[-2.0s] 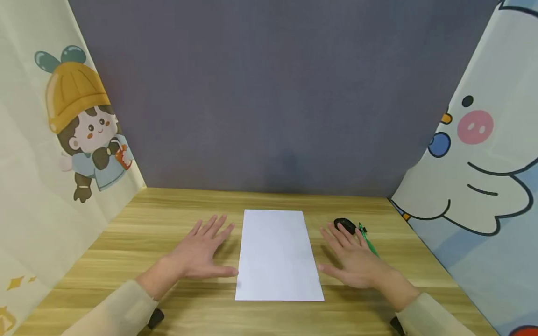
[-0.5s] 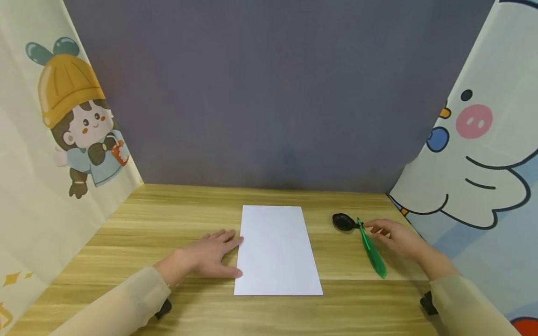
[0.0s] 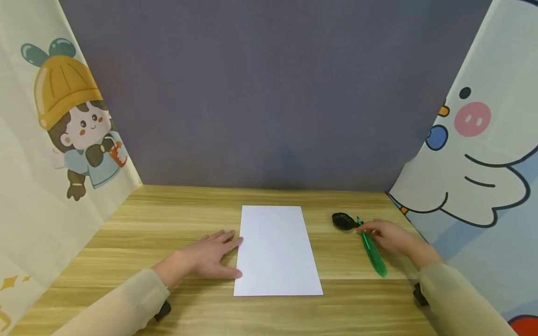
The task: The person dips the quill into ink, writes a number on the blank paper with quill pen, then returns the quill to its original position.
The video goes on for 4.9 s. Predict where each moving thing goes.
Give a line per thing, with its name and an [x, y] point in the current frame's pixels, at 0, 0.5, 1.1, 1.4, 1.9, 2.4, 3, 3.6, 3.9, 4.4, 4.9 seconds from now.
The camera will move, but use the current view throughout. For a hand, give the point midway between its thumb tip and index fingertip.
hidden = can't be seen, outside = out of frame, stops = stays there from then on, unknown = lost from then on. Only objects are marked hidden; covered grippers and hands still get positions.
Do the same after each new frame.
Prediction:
green feather quill pen: [372, 250] [372, 249] [367, 239] [373, 224] [379, 210] [376, 202] [369, 204] [371, 202] [371, 200] [346, 199] [322, 197]
right hand: [370, 235] [367, 234] [368, 231] [366, 226] [365, 218] [364, 210] [358, 214] [361, 211] [357, 208] [334, 207] [312, 204]

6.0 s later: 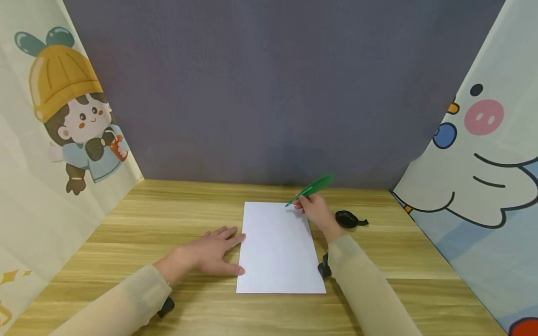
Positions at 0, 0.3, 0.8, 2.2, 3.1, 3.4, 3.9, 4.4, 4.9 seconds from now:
green feather quill pen: [309, 190] [309, 189] [306, 190] [306, 191] [305, 192] [304, 191] [302, 191] [301, 191] [298, 192]
right hand: [301, 197] [301, 196] [298, 198] [299, 199] [297, 200] [296, 200] [294, 200] [293, 200] [290, 201]

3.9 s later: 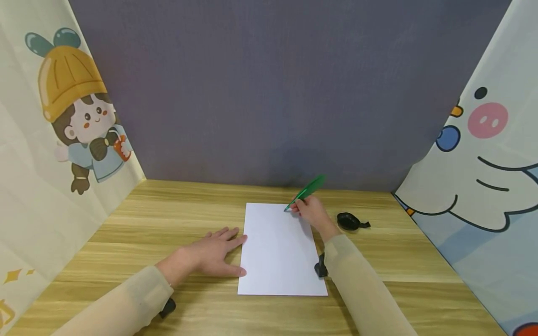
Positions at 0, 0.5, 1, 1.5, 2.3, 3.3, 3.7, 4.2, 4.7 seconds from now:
green feather quill pen: [304, 192] [303, 192] [300, 193] [297, 194] [292, 195] [286, 198] [284, 199] [280, 201] [277, 203]
right hand: [297, 201] [295, 202] [292, 203] [289, 203] [284, 205] [279, 209] [276, 210] [273, 213] [269, 217]

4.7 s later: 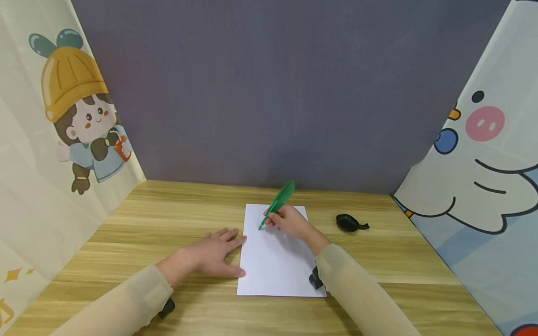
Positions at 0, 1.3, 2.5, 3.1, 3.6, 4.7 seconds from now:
green feather quill pen: [277, 204] [271, 215] [272, 224] [274, 231] [277, 234] [288, 239]
right hand: [269, 218] [262, 231] [263, 243] [267, 250] [269, 254] [282, 259]

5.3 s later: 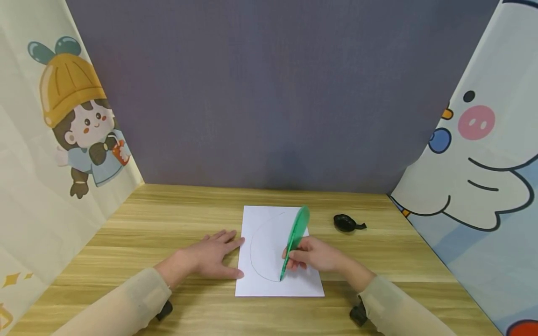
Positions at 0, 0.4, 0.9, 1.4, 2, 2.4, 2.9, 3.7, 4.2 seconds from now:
green feather quill pen: [294, 242] [301, 241] [309, 238] [314, 231] [315, 224] [314, 219] [314, 215] [310, 210] [307, 209]
right hand: [289, 260] [296, 259] [304, 257] [309, 249] [310, 241] [310, 236] [308, 230] [304, 225] [300, 222]

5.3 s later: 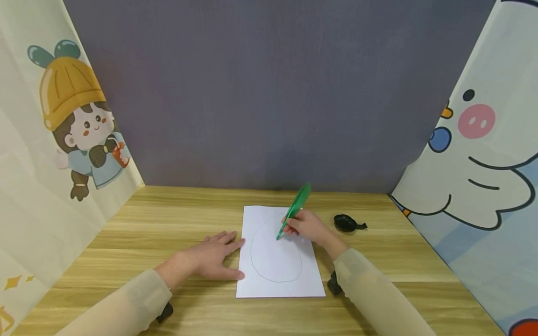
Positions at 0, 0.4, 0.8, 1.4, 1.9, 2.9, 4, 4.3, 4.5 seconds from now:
green feather quill pen: [293, 210] [289, 211] [285, 210] [279, 212] [273, 214] [266, 220] [313, 217] [327, 218] [335, 219]
right hand: [287, 224] [283, 224] [279, 226] [272, 228] [267, 231] [259, 238] [305, 232] [319, 232] [325, 232]

